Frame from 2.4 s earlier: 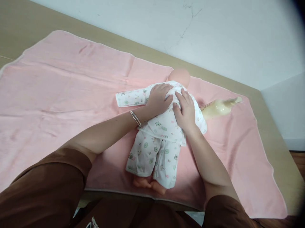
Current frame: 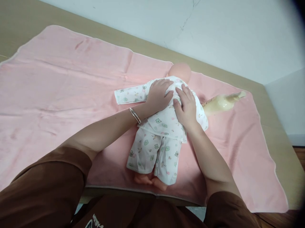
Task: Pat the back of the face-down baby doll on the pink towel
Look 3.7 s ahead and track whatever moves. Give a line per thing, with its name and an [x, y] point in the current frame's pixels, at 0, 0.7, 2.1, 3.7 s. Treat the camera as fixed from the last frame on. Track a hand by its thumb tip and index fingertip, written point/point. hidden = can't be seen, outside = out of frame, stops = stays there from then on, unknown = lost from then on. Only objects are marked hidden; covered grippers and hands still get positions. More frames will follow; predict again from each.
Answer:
left hand: [171, 91]/[173, 84] [170, 91]/[174, 84] [172, 91]/[175, 84] [207, 90]/[214, 94]
right hand: [174, 100]/[175, 88] [175, 100]/[175, 88] [174, 100]/[175, 88] [246, 98]/[245, 88]

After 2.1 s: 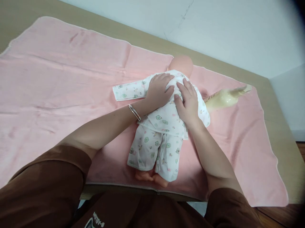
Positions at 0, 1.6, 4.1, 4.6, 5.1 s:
left hand: [172, 85]/[175, 78] [210, 84]/[218, 88] [173, 50]/[176, 51] [164, 66]/[167, 66] [159, 69]/[165, 70]
right hand: [175, 95]/[176, 83] [253, 92]/[252, 81] [163, 107]/[159, 92] [171, 100]/[171, 85] [167, 101]/[164, 90]

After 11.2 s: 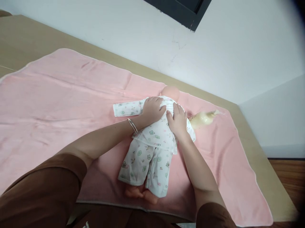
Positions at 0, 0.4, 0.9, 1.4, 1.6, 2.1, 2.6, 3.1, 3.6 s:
left hand: [163, 106]/[163, 102] [163, 106]/[164, 102] [163, 106]/[162, 103] [164, 107]/[164, 106] [164, 107]/[163, 106] [164, 106]/[162, 106] [165, 107]/[166, 105] [163, 104]/[164, 98] [160, 102]/[162, 92]
right hand: [168, 111]/[173, 103] [168, 111]/[173, 103] [169, 112]/[175, 105] [169, 112]/[170, 104] [170, 113]/[172, 106] [171, 112]/[171, 105] [170, 112]/[171, 105] [171, 112]/[173, 103] [165, 114]/[165, 105]

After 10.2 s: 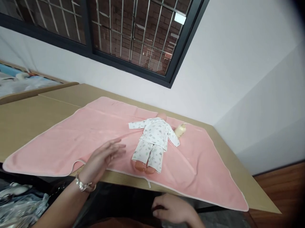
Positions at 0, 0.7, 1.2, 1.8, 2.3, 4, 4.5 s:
left hand: [120, 147]/[122, 142] [179, 123]/[182, 124] [177, 124]/[180, 125] [170, 121]/[176, 123] [169, 118]/[176, 119] [173, 121]/[174, 113] unknown
right hand: [154, 216]/[151, 211] [181, 123]/[180, 122] [180, 123]/[181, 122] [174, 122]/[175, 116] [164, 127]/[170, 114] unknown

